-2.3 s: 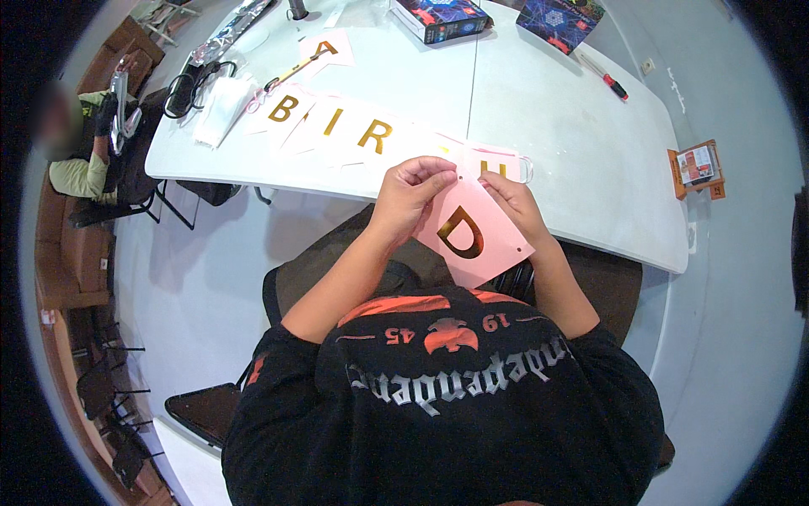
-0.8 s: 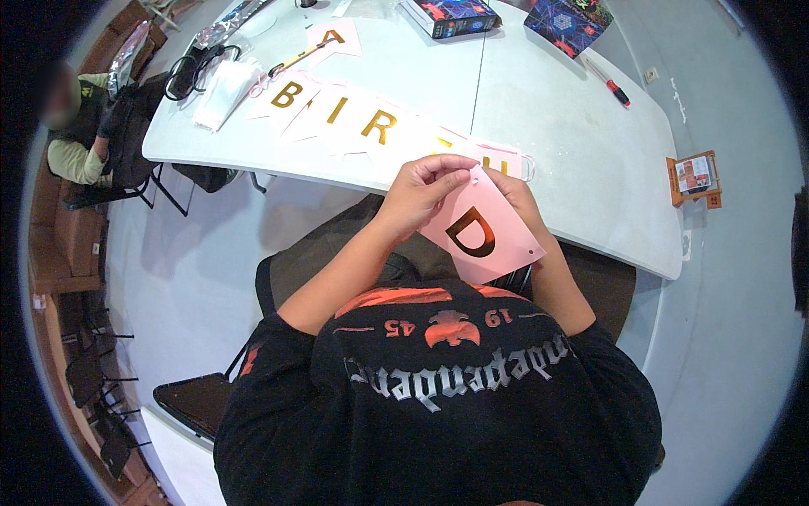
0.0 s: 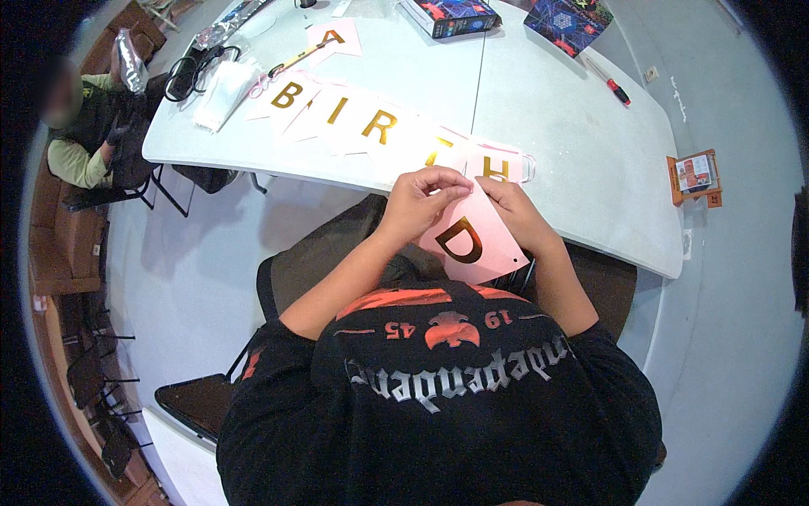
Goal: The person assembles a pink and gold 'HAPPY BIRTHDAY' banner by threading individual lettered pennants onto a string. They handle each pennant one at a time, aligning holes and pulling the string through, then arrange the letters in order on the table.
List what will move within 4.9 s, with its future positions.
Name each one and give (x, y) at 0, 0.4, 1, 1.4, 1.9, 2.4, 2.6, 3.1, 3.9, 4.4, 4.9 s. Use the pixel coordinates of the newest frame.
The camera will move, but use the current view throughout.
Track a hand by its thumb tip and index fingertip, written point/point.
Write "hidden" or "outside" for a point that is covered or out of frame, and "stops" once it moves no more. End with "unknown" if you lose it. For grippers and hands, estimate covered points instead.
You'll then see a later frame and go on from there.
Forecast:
pink pennant with gold D: (470, 237) (464, 226) (464, 240) (461, 231) (417, 179) (429, 201) (438, 212) (440, 229) (433, 233) (440, 244) (437, 248)
thin pink ribbon: (528, 168) (474, 174) (459, 188) (450, 175) (447, 167) (461, 204) (445, 203) (452, 213) (451, 241) (442, 218) (415, 229)
left hand: (464, 191)/(464, 184) (456, 179)/(449, 160) (455, 204)/(450, 171) (447, 197)/(437, 167) (385, 170)/(374, 148) (388, 171)/(386, 143) (429, 180)/(426, 167) (433, 189)/(434, 174) (431, 193)/(439, 191) (423, 186)/(424, 189) (424, 191)/(423, 191)
right hand: (471, 198)/(464, 196) (490, 184)/(485, 166) (465, 194)/(462, 182) (459, 172)/(461, 165) (499, 141)/(498, 130) (456, 169)/(454, 175) (452, 162)/(452, 156) (442, 168)/(459, 165) (442, 181)/(452, 175) (440, 188)/(437, 198) (432, 199)/(431, 204)

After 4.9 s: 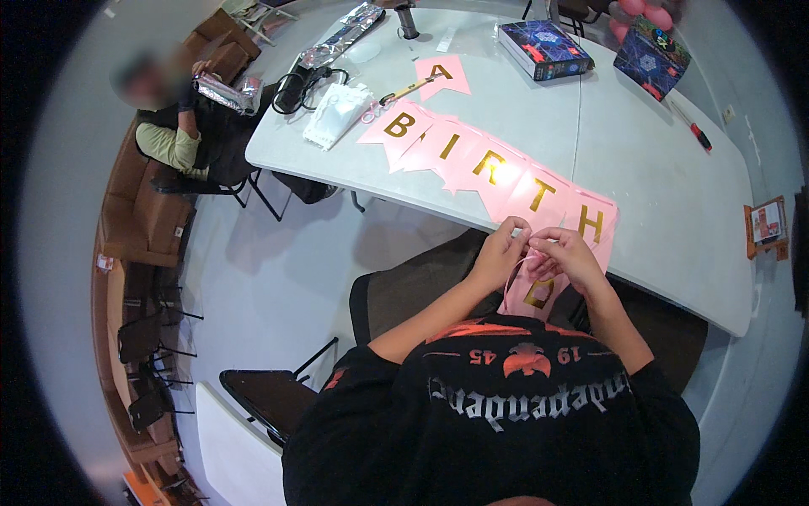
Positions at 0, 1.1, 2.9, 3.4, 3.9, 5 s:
pink pennant with gold D: (533, 288) (550, 289) hidden hidden (633, 173) (612, 149)
pink pennant with gold B: (398, 126) (398, 126) (400, 128) (360, 100) (332, 107) (367, 99)
pink and gold letter banner: (488, 168) (488, 168) (490, 172) (486, 167) (487, 149) (474, 159)
thin pink ribbon: (516, 268) (584, 219) hidden hidden (735, 124) (722, 115)
left hand: (527, 233)/(526, 233) (532, 249)/(544, 226) (394, 144)/(360, 126) (344, 108)/(334, 106) (317, 114)/(288, 126) (490, 166)/(485, 154)
right hand: (535, 242)/(533, 246) (619, 190)/(612, 195) unknown

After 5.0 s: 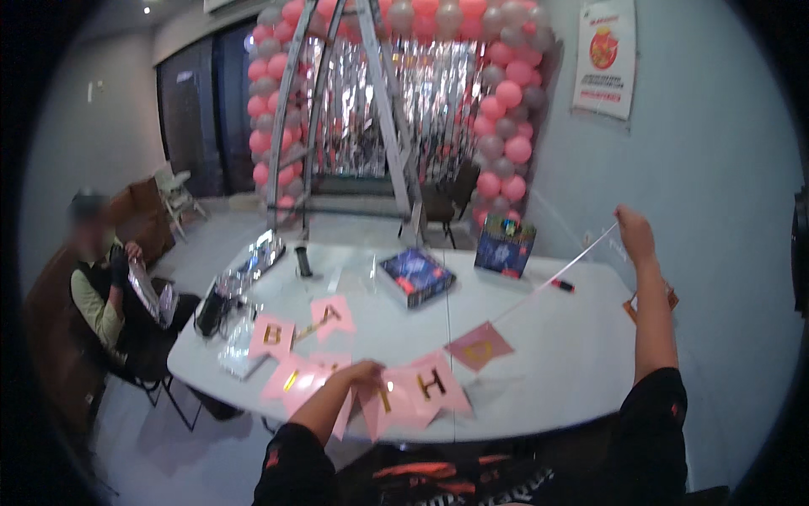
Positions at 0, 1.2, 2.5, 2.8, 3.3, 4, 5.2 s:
pink pennant with gold D: (478, 348) (483, 359) hidden hidden (516, 377) (528, 404) (528, 404)
pink pennant with gold A: (331, 315) (331, 315) (331, 315) (331, 315) (331, 315) (331, 315) (444, 338)
pink and gold letter banner: (368, 390) (372, 393) hidden hidden (406, 358) (405, 374) (405, 374)
thin pink ribbon: (562, 269) (566, 298) hidden hidden (576, 280) (570, 330) hidden
left hand: (384, 389)/(378, 379) (329, 394)/(311, 388) (375, 365)/(352, 344) (518, 357)/(482, 326) (517, 347)/(525, 338) (391, 329)/(367, 323) (426, 362)/(418, 352)
right hand: (621, 215)/(621, 213) (603, 237)/(600, 232) unknown

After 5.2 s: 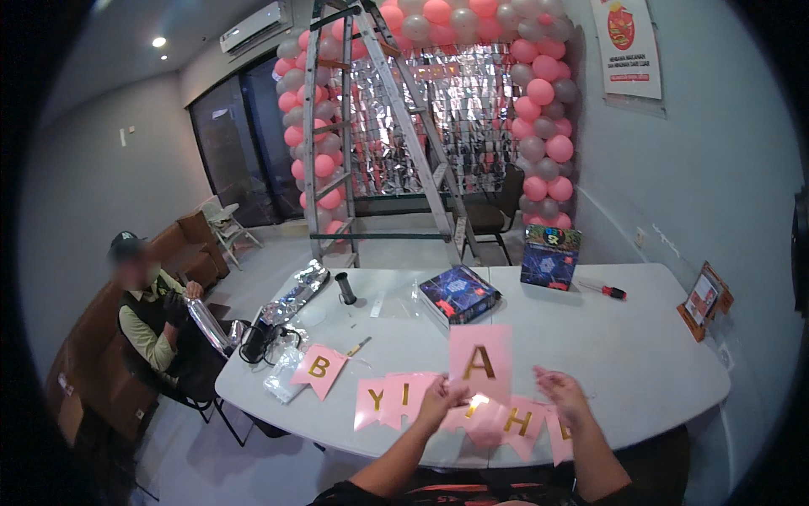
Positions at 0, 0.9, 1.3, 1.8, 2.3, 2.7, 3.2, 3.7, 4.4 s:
pink pennant with gold A: (479, 364) (457, 471) (461, 480) (465, 471) (458, 470) (453, 486) (456, 492) (449, 484) (441, 486)
thin pink ribbon: hidden (471, 452) (448, 464) (520, 415) (492, 433) (459, 450) (451, 462) (489, 421) (475, 457)
left hand: (462, 388)/(456, 377) (437, 453)/(434, 447) (450, 464)/(450, 457) (438, 461)/(431, 449) (434, 464)/(429, 450) (452, 457)/(450, 452) (452, 463)/(451, 457) (441, 459)/(444, 450) (437, 449)/(418, 426)
right hand: (543, 380)/(539, 380) (466, 453)/(464, 448) (458, 461)/(453, 456) (530, 386)/(529, 381) (487, 437)/(488, 438) (463, 451)/(463, 446) (459, 463)/(453, 456) (522, 384)/(521, 380) (473, 458)/(472, 457)

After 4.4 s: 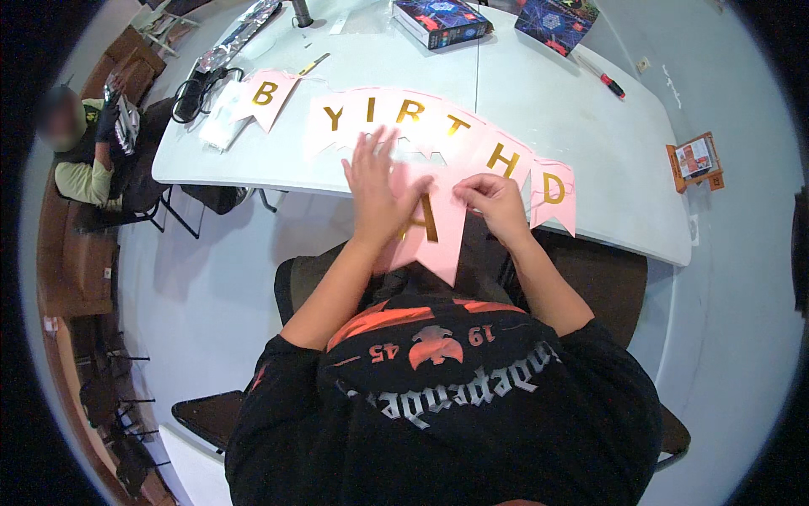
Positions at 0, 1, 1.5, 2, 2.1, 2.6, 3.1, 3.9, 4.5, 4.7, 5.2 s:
pink pennant with gold A: (423, 223) (441, 238) (440, 241) (433, 247) (431, 246) (425, 248) (413, 229) (427, 131) (399, 122) (406, 119) (421, 125)
thin pink ribbon: (460, 191) (470, 182) (468, 192) (456, 194) (452, 193) (441, 201) (440, 186) (471, 171) (449, 135) (455, 142) (447, 184)
left hand: (415, 172)/(393, 135) (448, 187)/(450, 174) (453, 198)/(454, 184) (449, 202)/(449, 184) (444, 199)/(441, 169) (434, 203)/(433, 170) (418, 187)/(419, 174) (436, 172)/(440, 181) (417, 167)/(412, 166) (422, 170)/(420, 175) (437, 181)/(437, 188)
right hand: (458, 192)/(456, 191) (470, 190)/(480, 173) (468, 199)/(478, 186) (460, 202)/(451, 182) (457, 203)/(448, 185) (452, 206)/(445, 195) (480, 183)/(478, 182) (469, 165)/(465, 169) (460, 173)/(461, 169) (452, 180)/(462, 172) (452, 183)/(466, 175)

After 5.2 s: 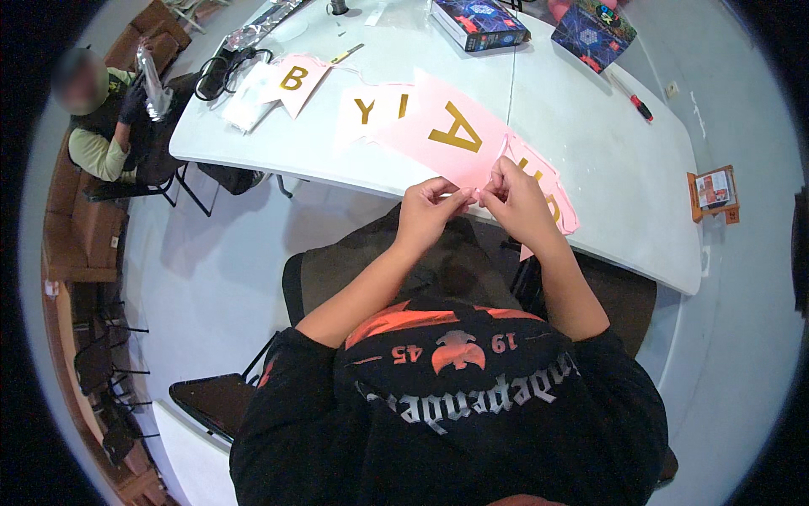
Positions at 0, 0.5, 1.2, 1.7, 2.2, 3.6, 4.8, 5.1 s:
pink pennant with gold A: (458, 130) (469, 133) (550, 193) (604, 243) (632, 235) (616, 247) (628, 230) (621, 204)
pink pennant with gold Y: (363, 113) (363, 113) (363, 113) (363, 113) (363, 113) (367, 117) (261, 108) (423, 121)
thin pink ribbon: (478, 194) (482, 195) (508, 232) (641, 214) (685, 216) (678, 196) (672, 161) (632, 156)
left hand: (468, 190)/(467, 196) (474, 194)/(476, 185) (516, 208)/(510, 198) (556, 229)/(586, 212) (655, 255)/(684, 190) (363, 125)/(329, 119) (258, 123)/(234, 108) (396, 123)/(390, 106)
right hand: (482, 192)/(497, 186) (485, 197)/(497, 189) (522, 210)/(522, 198) (664, 192)/(659, 194) (715, 199)/(708, 200) (743, 139)/(740, 136) (707, 77)/(703, 71) (528, 117)/(530, 121)

